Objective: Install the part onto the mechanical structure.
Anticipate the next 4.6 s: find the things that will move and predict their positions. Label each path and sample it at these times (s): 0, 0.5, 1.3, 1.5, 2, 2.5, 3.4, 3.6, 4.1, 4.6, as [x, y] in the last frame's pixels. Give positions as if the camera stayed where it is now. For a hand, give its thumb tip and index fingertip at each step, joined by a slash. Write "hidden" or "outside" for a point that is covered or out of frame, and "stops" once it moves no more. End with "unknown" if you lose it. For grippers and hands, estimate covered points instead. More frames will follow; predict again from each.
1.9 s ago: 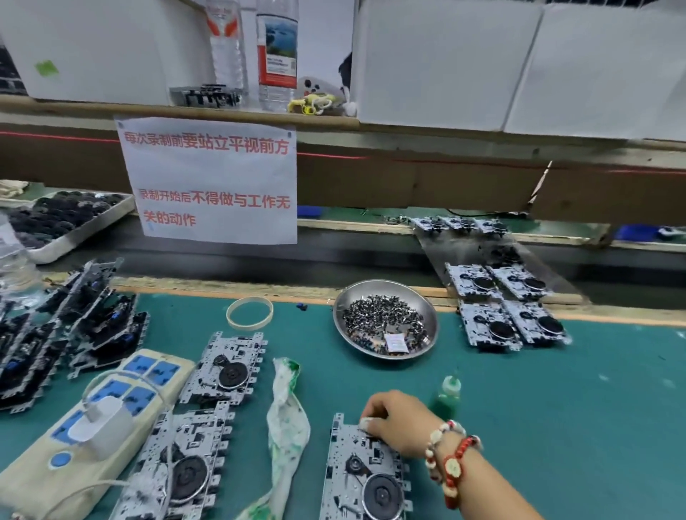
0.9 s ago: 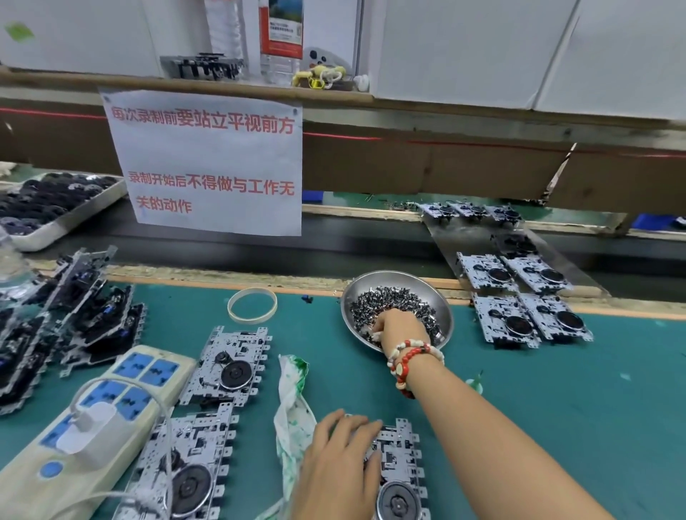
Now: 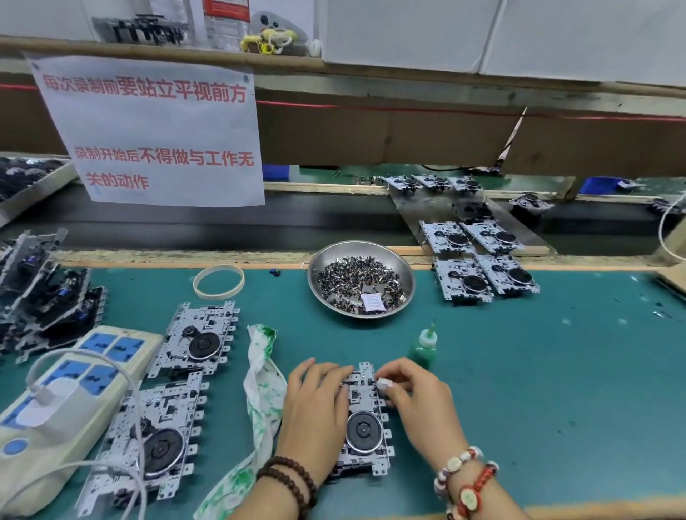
metal cassette mechanism with black flywheel: [349, 420] [340, 379] [341, 373] [340, 375] [341, 375] [343, 372] [340, 376] stops
tiny black and metal part: [376, 376] [357, 335] [342, 332] [336, 337] [334, 337] [354, 332] [350, 328] stops
left hand: [342, 374]/[351, 351] [334, 337]/[344, 320] [336, 330]/[342, 319] [334, 329]/[334, 323] [334, 328]/[338, 322] [347, 335]/[351, 317] [354, 329]/[358, 326] [349, 337]/[354, 331] [351, 334]/[350, 330] [347, 327]/[348, 336]
right hand: [378, 382]/[374, 384] [359, 344]/[354, 338] [344, 341]/[341, 334] [335, 343]/[334, 336] [332, 333]/[335, 333] [353, 343]/[347, 335] [353, 329]/[349, 328] [345, 331]/[351, 330] [352, 327]/[348, 328] [348, 333]/[346, 332]

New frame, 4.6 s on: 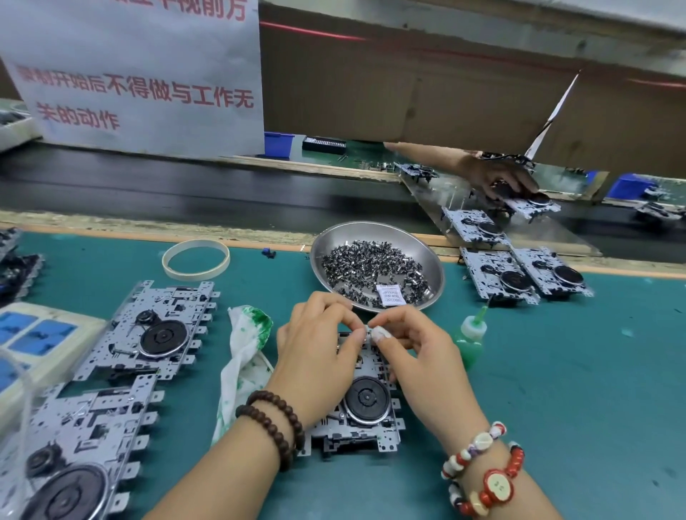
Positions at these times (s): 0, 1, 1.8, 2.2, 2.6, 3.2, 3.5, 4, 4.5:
tiny black and metal part: [367, 328] [368, 336] [368, 340] [366, 339] [364, 343] [365, 344] [364, 344] [368, 336] hidden
left hand: [365, 323]/[367, 335] [366, 324]/[369, 333] [363, 324]/[369, 331] [365, 323]/[364, 340] [360, 329]/[360, 344] [360, 327]/[361, 343] [360, 328]/[362, 342] [354, 333]/[374, 329] [347, 334]/[379, 334]
right hand: [366, 331]/[364, 330] [371, 340]/[370, 341] [371, 339]/[372, 347] [369, 338]/[370, 344] [366, 347]/[364, 345] [367, 350]/[364, 346] [368, 351]/[364, 343] [363, 343]/[371, 331] [456, 404]/[476, 395]

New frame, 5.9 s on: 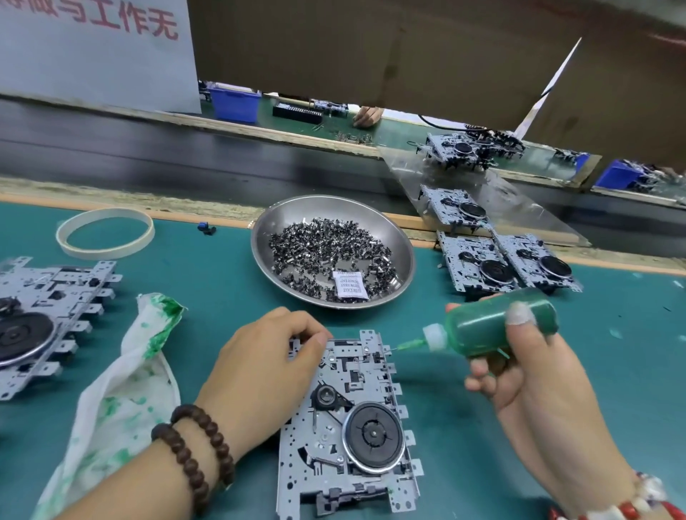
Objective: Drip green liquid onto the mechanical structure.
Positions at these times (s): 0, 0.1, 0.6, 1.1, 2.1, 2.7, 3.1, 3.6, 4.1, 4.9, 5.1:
green liquid squeeze bottle: [493, 325] [497, 325] [485, 329] [483, 329] [481, 333] [478, 338] stops
right hand: [511, 312]/[462, 307] [497, 327]/[461, 307] [480, 331]/[456, 314] [482, 336]/[454, 314] [471, 334]/[456, 319] stops

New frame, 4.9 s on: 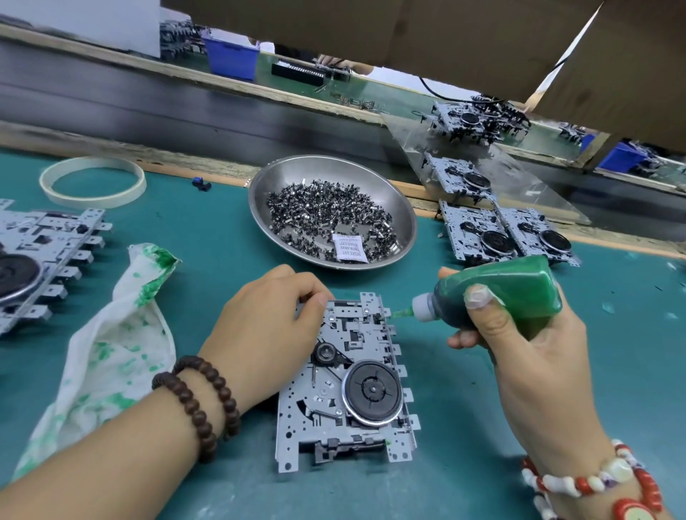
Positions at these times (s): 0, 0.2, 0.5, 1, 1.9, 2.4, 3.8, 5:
green liquid squeeze bottle: [490, 294] [489, 294] [491, 293] [505, 287] [422, 321] [419, 320] [468, 290] [442, 304]
left hand: [323, 277]/[332, 294] [324, 277]/[333, 296] [325, 278]/[334, 297] [324, 279]/[336, 296] [311, 270]/[332, 282] [311, 268]/[332, 282] [311, 270]/[331, 277] [308, 388]/[306, 309]
right hand: [477, 291]/[463, 281] [473, 292]/[461, 282] [475, 286]/[463, 281] [486, 280]/[470, 275] [424, 317]/[385, 312] [419, 320]/[385, 311] [495, 273]/[457, 269] [410, 326]/[437, 295]

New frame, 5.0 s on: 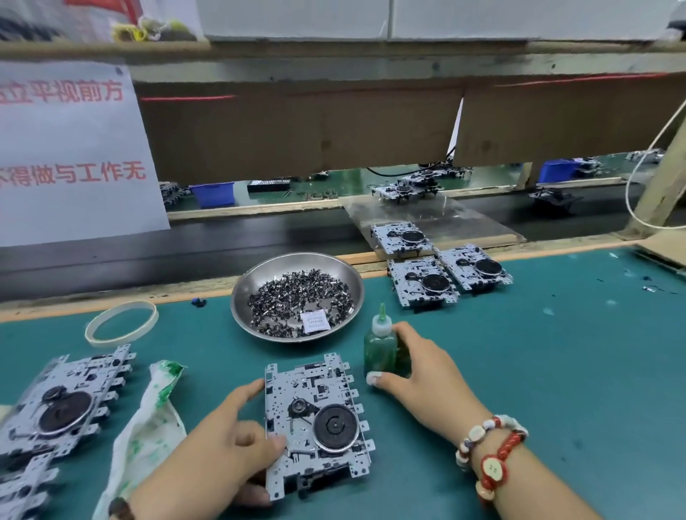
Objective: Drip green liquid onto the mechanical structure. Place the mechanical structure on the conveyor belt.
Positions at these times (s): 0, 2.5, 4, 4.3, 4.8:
green liquid squeeze bottle: [382, 348] hidden hidden [435, 310] [457, 293]
metal cassette mechanism with black flywheel: [314, 422] hidden [374, 199] stops
metal cassette mechanism with black flywheel: [402, 238] [402, 238] [393, 221] [393, 215] [393, 215]

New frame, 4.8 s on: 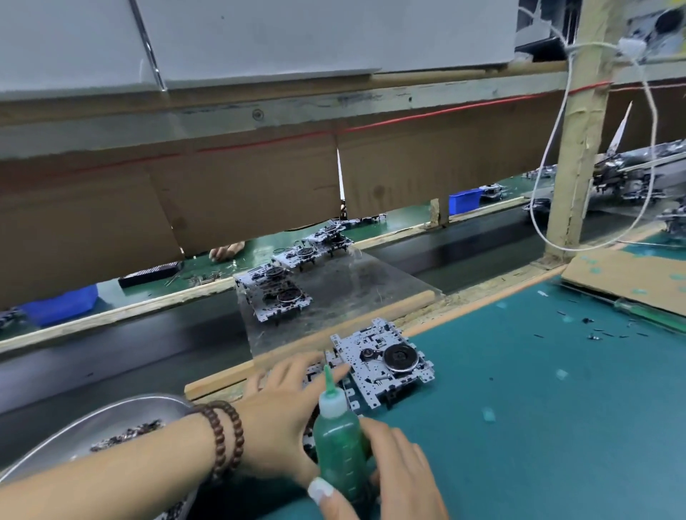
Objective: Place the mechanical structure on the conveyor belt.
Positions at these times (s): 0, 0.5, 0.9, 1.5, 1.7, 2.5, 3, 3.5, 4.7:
green liquid squeeze bottle: [341, 450] [381, 411] [369, 405] [364, 362] [402, 338] [434, 325] [449, 312] [442, 322] [395, 349]
metal cassette mechanism with black flywheel: [322, 391] [320, 403] [297, 334] [303, 325] [316, 314] stops
metal cassette mechanism with black flywheel: [382, 360] [382, 360] [382, 360] [382, 360] [375, 360] [388, 357] [395, 355] [379, 275] [382, 259]
left hand: [335, 476]/[356, 355] [345, 457]/[343, 342] [322, 360]/[312, 297] [332, 348]/[319, 295] [368, 395]/[364, 299] [415, 399]/[407, 323] [418, 392]/[423, 322] [407, 302]/[393, 243] [405, 267]/[388, 233]
right hand: [306, 501]/[311, 444] [349, 437]/[371, 377] [340, 427]/[364, 373] [342, 392]/[355, 359] [379, 361]/[391, 332] [418, 342]/[424, 312] [428, 332]/[442, 295] [408, 345]/[434, 318] [379, 371]/[398, 345]

